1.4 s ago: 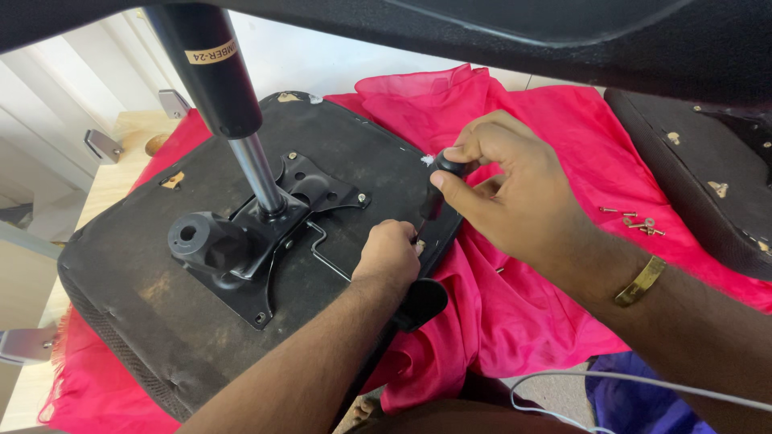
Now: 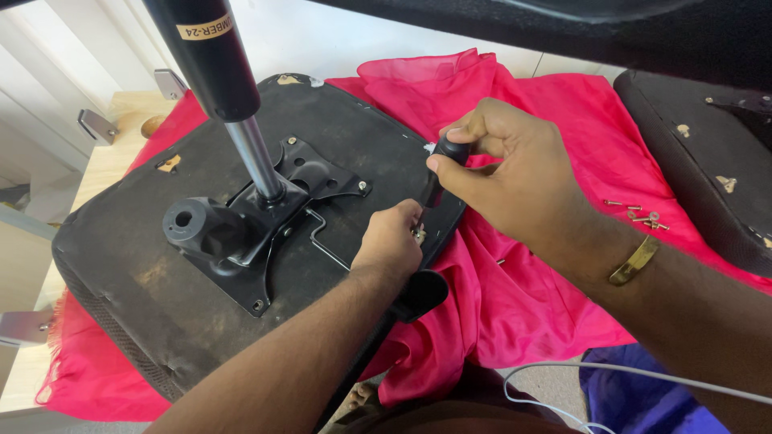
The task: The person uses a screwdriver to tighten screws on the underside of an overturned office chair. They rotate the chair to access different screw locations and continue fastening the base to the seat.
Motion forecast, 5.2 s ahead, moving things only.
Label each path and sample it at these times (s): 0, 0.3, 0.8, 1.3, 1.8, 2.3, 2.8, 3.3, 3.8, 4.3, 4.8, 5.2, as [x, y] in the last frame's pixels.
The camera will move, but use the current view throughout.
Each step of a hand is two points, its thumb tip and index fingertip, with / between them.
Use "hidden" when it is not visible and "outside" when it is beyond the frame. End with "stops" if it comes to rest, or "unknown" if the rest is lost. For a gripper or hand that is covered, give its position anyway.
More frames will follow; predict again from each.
left hand: [410, 233]/[422, 219] [413, 231]/[418, 225] [420, 238]/[412, 225] [421, 237]/[413, 225] [422, 235]/[414, 223] [419, 235]/[414, 224] [423, 234]/[414, 227] [424, 234]/[415, 226] [426, 228]/[421, 219] [430, 229]/[423, 219] [430, 228]/[425, 221] [423, 227]/[425, 217]
right hand: [436, 167]/[451, 146] [434, 174]/[448, 155] [429, 176]/[440, 153] [426, 172]/[434, 148] [430, 173]/[436, 151] [417, 177]/[423, 154] [422, 162]/[428, 137] [425, 167]/[432, 141] [418, 173]/[424, 143] [434, 158]/[449, 131] [421, 175]/[433, 142] [434, 171]/[443, 141]

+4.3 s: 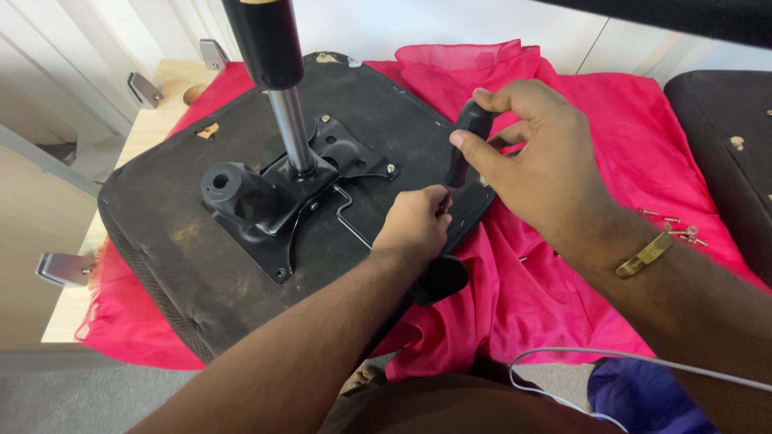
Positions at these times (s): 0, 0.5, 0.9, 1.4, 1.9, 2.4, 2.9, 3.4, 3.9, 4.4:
black-handled screwdriver: [461, 157] [453, 165] [460, 160] [461, 160] [469, 163] [471, 164] [477, 161] [473, 165] [478, 161] [478, 161]
right hand: [465, 141]/[482, 115] [450, 157]/[465, 125] [463, 154]/[476, 124] [460, 142]/[475, 118] [475, 149]/[489, 112] [469, 147]/[492, 124] [478, 143]/[493, 113] [480, 142]/[490, 115] [490, 133]/[494, 110] [485, 130]/[495, 109]

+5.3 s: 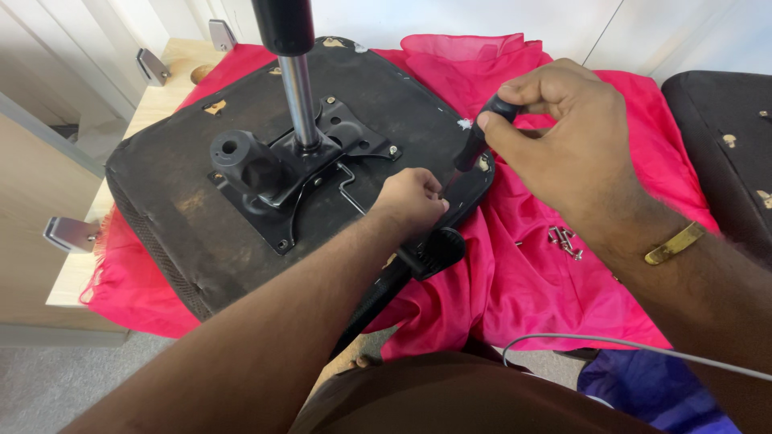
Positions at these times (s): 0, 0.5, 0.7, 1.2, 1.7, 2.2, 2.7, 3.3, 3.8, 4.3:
right hand: [489, 119]/[507, 108] [496, 115]/[510, 100] [502, 124]/[509, 98] [493, 129]/[503, 108] [507, 141]/[514, 125] [511, 143]/[514, 116] [513, 136]/[520, 108] [489, 131]/[502, 105] [486, 132]/[495, 112] [500, 126]/[515, 87]

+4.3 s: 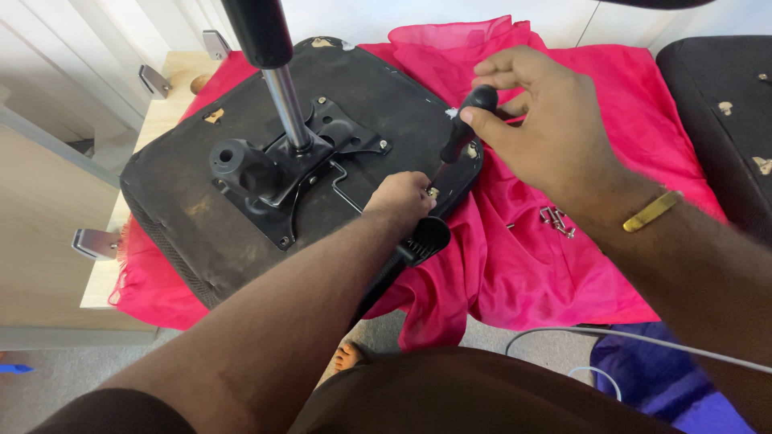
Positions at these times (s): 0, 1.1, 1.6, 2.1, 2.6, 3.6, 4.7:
left hand: [432, 203]/[428, 196] [435, 205]/[431, 194] [433, 206]/[430, 186] [433, 209]/[433, 188] [431, 207]/[429, 190] [453, 167]/[443, 172] [468, 139]/[457, 116]
right hand: [472, 116]/[484, 77] [463, 119]/[465, 93] [453, 119]/[461, 93] [454, 116]/[461, 93] [459, 121]/[457, 100] [463, 119]/[473, 95] [463, 119]/[476, 94]

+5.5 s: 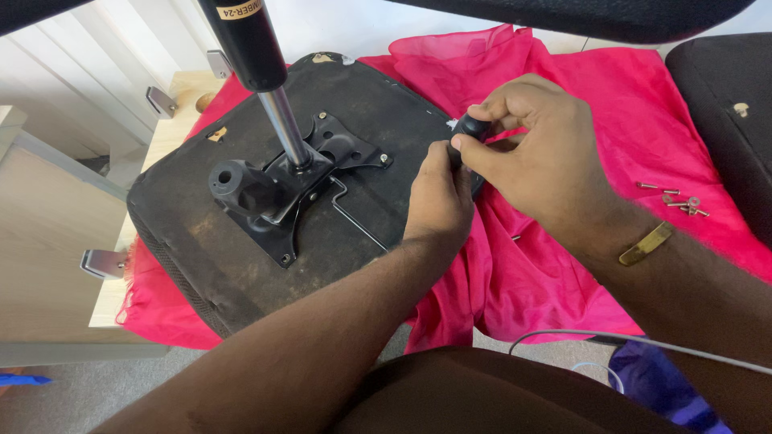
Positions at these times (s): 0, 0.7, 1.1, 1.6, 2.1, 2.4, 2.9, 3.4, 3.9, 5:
left hand: [466, 163]/[458, 157] [463, 160]/[449, 161] [464, 166]/[449, 162] [480, 152]/[466, 160] [473, 163]/[464, 170] [475, 164]/[460, 171] [471, 160]/[466, 161] [472, 161]/[460, 168] [485, 157]/[467, 147] [471, 163]/[457, 166]
right hand: [463, 142]/[475, 119] [466, 143]/[468, 115] [457, 144]/[470, 128] [462, 144]/[465, 120] [465, 142]/[468, 107] [463, 146]/[481, 99] [470, 137]/[466, 101] [466, 139]/[470, 113] [464, 141]/[467, 125] [459, 141]/[471, 117]

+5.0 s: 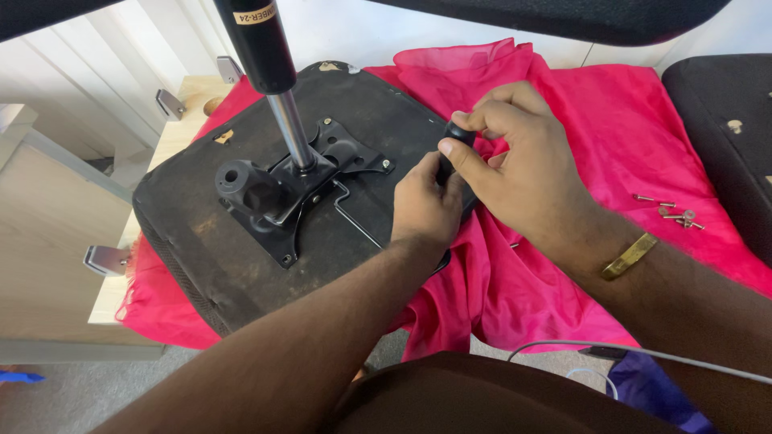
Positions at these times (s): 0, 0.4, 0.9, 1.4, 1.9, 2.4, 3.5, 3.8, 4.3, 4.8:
black-handled screwdriver: [446, 164] [453, 160] [452, 167] [449, 168] [463, 158] [461, 156] [459, 164] [458, 164] [458, 159] [457, 166]
left hand: [463, 170]/[450, 173] [470, 170]/[458, 164] [470, 175]/[451, 173] [468, 176]/[459, 172] [470, 179]/[467, 164] [478, 175]/[469, 157] [476, 180]/[457, 168] [474, 183]/[450, 176] [474, 180]/[468, 172] [477, 185]/[456, 186]
right hand: [451, 148]/[462, 125] [462, 144]/[472, 121] [467, 152]/[476, 134] [451, 161]/[462, 135] [480, 139]/[485, 116] [476, 145]/[482, 118] [472, 155]/[480, 131] [468, 155]/[473, 123] [470, 147]/[472, 120] [462, 154]/[469, 131]

